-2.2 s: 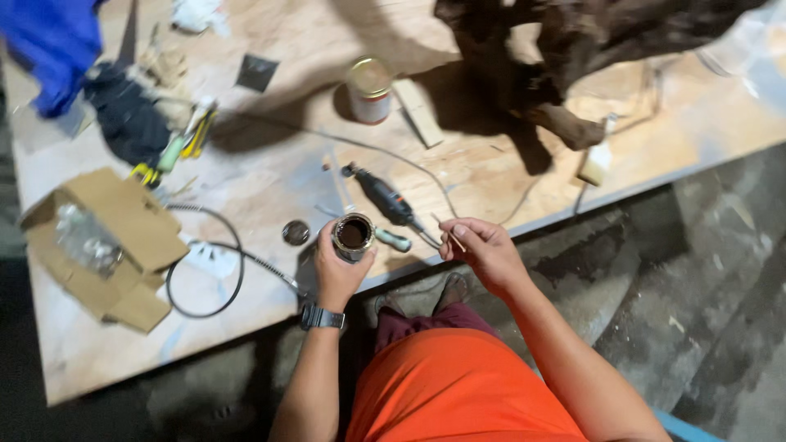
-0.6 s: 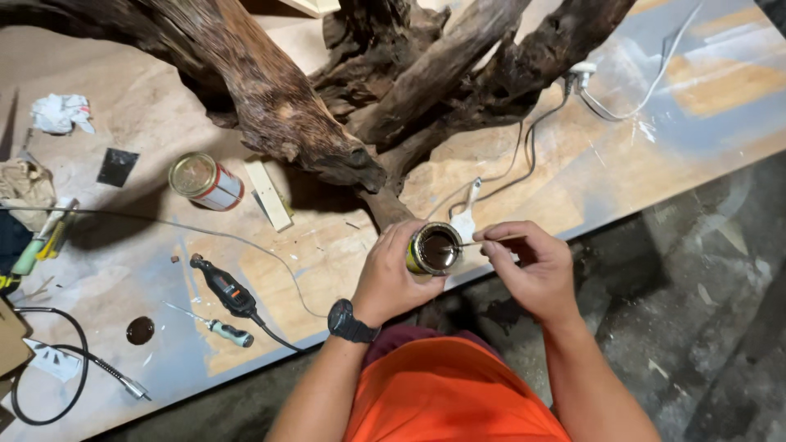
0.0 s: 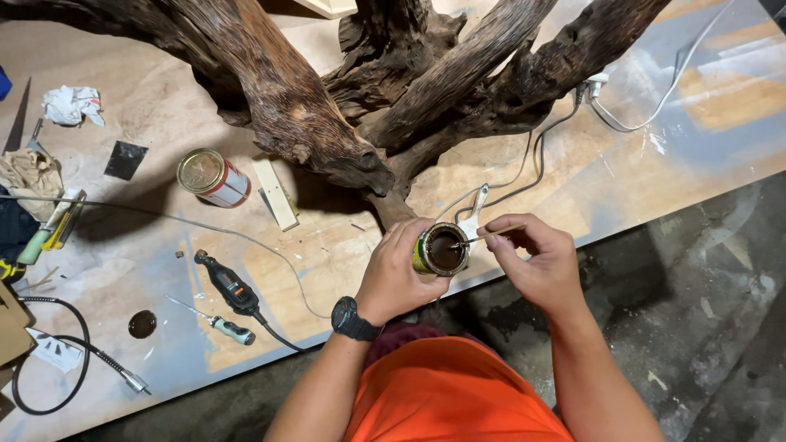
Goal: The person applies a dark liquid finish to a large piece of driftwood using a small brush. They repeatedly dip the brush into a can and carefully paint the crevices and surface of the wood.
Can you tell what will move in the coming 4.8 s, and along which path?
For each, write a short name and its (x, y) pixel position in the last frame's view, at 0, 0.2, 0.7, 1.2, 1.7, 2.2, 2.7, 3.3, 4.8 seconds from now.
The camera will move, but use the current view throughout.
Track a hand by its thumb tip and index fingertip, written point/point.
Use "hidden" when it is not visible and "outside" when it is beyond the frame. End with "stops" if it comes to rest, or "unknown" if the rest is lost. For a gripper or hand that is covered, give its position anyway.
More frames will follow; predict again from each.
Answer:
small open can of dark wood finish: (442, 249) (445, 248) (443, 246) (443, 230) (446, 220) (438, 224) (434, 223) stops
small thin paintbrush: (484, 236) (476, 238) (469, 234) (492, 206) (518, 187) (493, 159) (503, 142) (489, 148) (493, 143)
left hand: (443, 274)/(433, 225) (447, 271)/(437, 222) (443, 269)/(434, 221) (452, 255)/(438, 208) (454, 246)/(437, 200) (449, 247)/(427, 203) (446, 246)/(423, 201) stops
right hand: (489, 237)/(489, 227) (479, 237)/(475, 229) (476, 232)/(469, 225) (506, 202)/(510, 199) (536, 181)/(528, 182) (492, 158)/(489, 143) (504, 142)/(500, 123) (493, 150)/(487, 137) (498, 143)/(494, 130)

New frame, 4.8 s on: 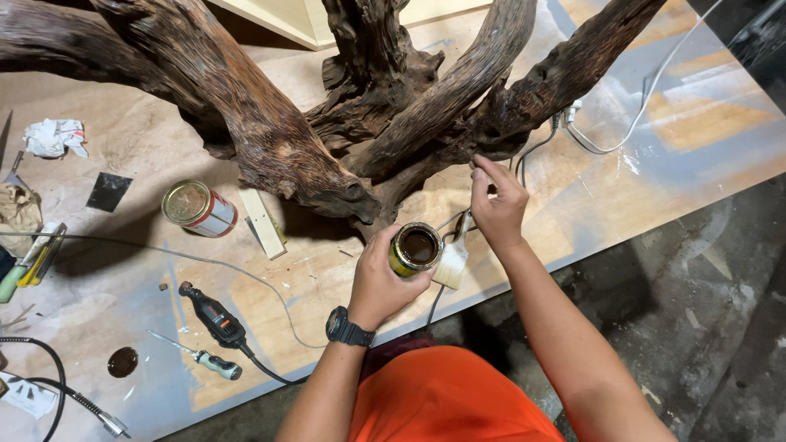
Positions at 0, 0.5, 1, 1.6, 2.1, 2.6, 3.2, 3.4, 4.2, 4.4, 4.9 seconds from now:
right hand: (479, 169)/(475, 157) (472, 179)/(468, 160) (471, 180)/(468, 165) (471, 176)/(468, 160) (472, 175)/(469, 160) (472, 173)/(471, 158) (476, 175)/(472, 165) (487, 170)/(483, 158) (466, 185)/(464, 172) (470, 180)/(468, 167) (470, 176)/(469, 161)

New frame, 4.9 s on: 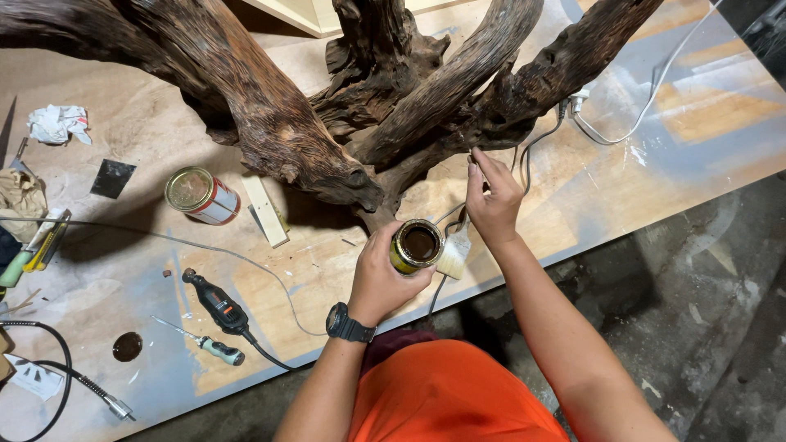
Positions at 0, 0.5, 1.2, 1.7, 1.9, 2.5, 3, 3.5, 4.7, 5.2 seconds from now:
small open can of dark wood finish: (418, 246) (416, 247) (424, 244) (471, 276) (470, 297) (409, 314) (387, 285) (386, 264) (384, 257) (386, 249)
small thin paintbrush: (474, 162) (471, 163) (475, 168) (577, 277) (582, 332) (512, 346) (506, 266) (485, 168) (477, 166) (409, 240)
left hand: (429, 269)/(407, 225) (428, 269)/(406, 227) (438, 265)/(418, 220) (473, 307)/(478, 250) (469, 329)/(479, 270) (411, 344)/(417, 288) (390, 315)/(391, 259) (393, 291)/(387, 239) (391, 284)/(384, 230) (389, 268)/(384, 223)
right hand: (475, 164)/(474, 148) (473, 162)/(469, 147) (472, 162)/(467, 149) (583, 280)/(579, 266) (590, 334)/(583, 323) (516, 353)/(518, 338) (512, 269)/(514, 259) (483, 170)/(487, 160) (476, 168)/(476, 158) (419, 237)/(414, 233)

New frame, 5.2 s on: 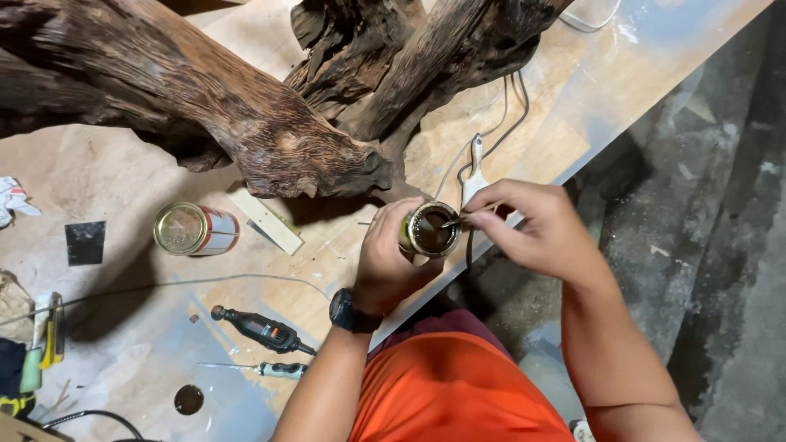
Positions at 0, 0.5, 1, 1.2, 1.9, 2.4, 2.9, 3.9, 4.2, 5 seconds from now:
small open can of dark wood finish: (431, 230) (432, 238) (428, 230) (431, 222) (427, 204) (423, 205) (421, 206) (420, 207) (419, 206) (428, 215)
small thin paintbrush: (464, 217) (449, 228) (468, 209) (478, 199) (542, 95) (482, 96) (488, 90) (493, 85) (498, 85) (484, 105)
left hand: (440, 248)/(421, 204) (435, 257)/(422, 210) (437, 256)/(417, 205) (442, 247)/(418, 197) (445, 224)/(417, 179) (441, 221)/(411, 179) (440, 225)/(411, 181) (438, 223)/(410, 182) (437, 227)/(409, 182) (448, 236)/(418, 187)
right hand: (473, 210)/(468, 208) (453, 228)/(449, 225) (473, 210)/(469, 202) (480, 197)/(479, 188) (536, 95)/(542, 86) (484, 99)/(486, 87) (493, 93)/(494, 82) (490, 85)/(491, 75) (499, 84)/(498, 73) (485, 108)/(484, 97)

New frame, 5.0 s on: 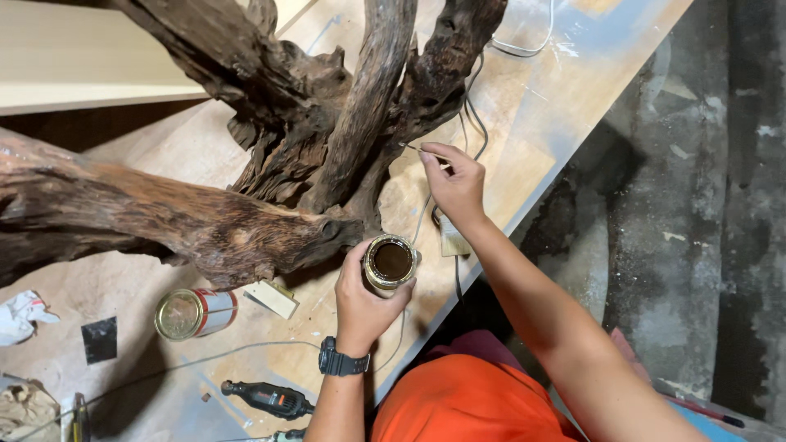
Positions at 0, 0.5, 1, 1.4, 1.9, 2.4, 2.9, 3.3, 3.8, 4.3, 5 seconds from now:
small thin paintbrush: (424, 152) (435, 141) (429, 139) (423, 138) (429, 126) (423, 132) (423, 163) (419, 169) (408, 174) (409, 171) (420, 154)
right hand: (426, 154)/(422, 146) (435, 142)/(431, 135) (429, 141)/(424, 135) (424, 139)/(416, 135) (433, 127)/(428, 122) (426, 133)/(419, 129) (417, 159)/(409, 148) (417, 170)/(411, 157) (410, 180)/(404, 170) (411, 175)/(404, 166) (425, 160)/(416, 154)

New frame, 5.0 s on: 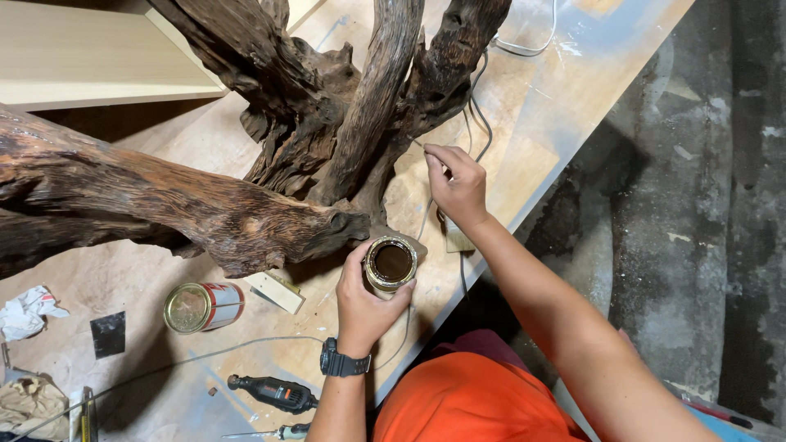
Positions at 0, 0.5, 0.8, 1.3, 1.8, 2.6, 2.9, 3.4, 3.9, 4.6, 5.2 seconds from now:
small open can of dark wood finish: (391, 264) (390, 273) (383, 310) (400, 335) (407, 291) (463, 256) (460, 256) (432, 242) (404, 226) (395, 242) (393, 254)
small thin paintbrush: (426, 149) (445, 183) (456, 243) (474, 294) (494, 232) (506, 166) (493, 183) (444, 206) (424, 185) (358, 162) (333, 174)
left hand: (412, 283)/(375, 243) (413, 292)/(373, 251) (408, 329)/(370, 284) (423, 360)/(385, 310) (432, 303)/(389, 270) (491, 252)/(438, 243) (482, 249)/(431, 244) (448, 245)/(405, 228) (434, 225)/(377, 220) (425, 232)/(365, 241) (420, 243)/(360, 251)
right hand: (431, 154)/(422, 148) (447, 187)/(443, 180) (462, 249)/(458, 238) (474, 295)/(469, 284) (505, 224)/(496, 225) (512, 161)/(510, 155) (494, 184)/(494, 176) (440, 212)/(426, 209) (425, 183)/(421, 177) (355, 170)/(340, 162) (330, 178)/(313, 172)

